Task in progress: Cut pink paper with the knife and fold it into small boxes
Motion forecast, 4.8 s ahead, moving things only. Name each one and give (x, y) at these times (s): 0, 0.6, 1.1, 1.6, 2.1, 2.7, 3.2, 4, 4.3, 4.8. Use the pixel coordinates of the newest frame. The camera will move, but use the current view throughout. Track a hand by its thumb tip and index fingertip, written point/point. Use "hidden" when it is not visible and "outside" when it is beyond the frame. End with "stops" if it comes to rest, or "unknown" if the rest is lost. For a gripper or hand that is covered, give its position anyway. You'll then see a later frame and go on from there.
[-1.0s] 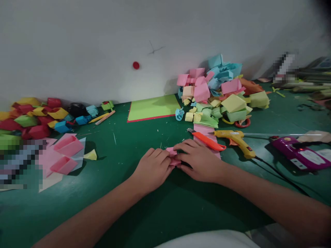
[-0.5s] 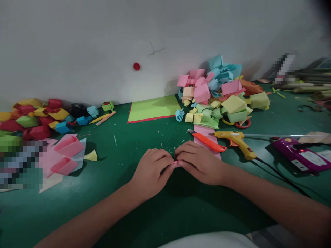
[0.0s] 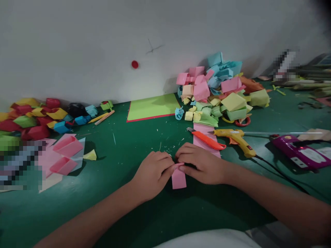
small folded pink paper: (178, 176) (177, 172) (176, 174) (176, 173) (174, 171) (177, 179) (176, 169) (172, 165) stops
left hand: (177, 165)/(173, 172) (170, 166)/(172, 166) (168, 168)/(170, 173) (170, 173)/(168, 177) (168, 172)/(172, 167) (172, 178)/(173, 176) (171, 170)/(173, 169) (169, 167)/(170, 167) (168, 167)/(167, 167) (168, 171)/(169, 167)
right hand: (179, 167)/(180, 170) (179, 162)/(180, 163) (180, 163)/(181, 167) (181, 172)/(182, 169) (181, 170)/(178, 167) (178, 176)/(181, 172) (180, 167)/(180, 168) (177, 163)/(177, 166) (177, 161)/(170, 161) (175, 167)/(171, 165)

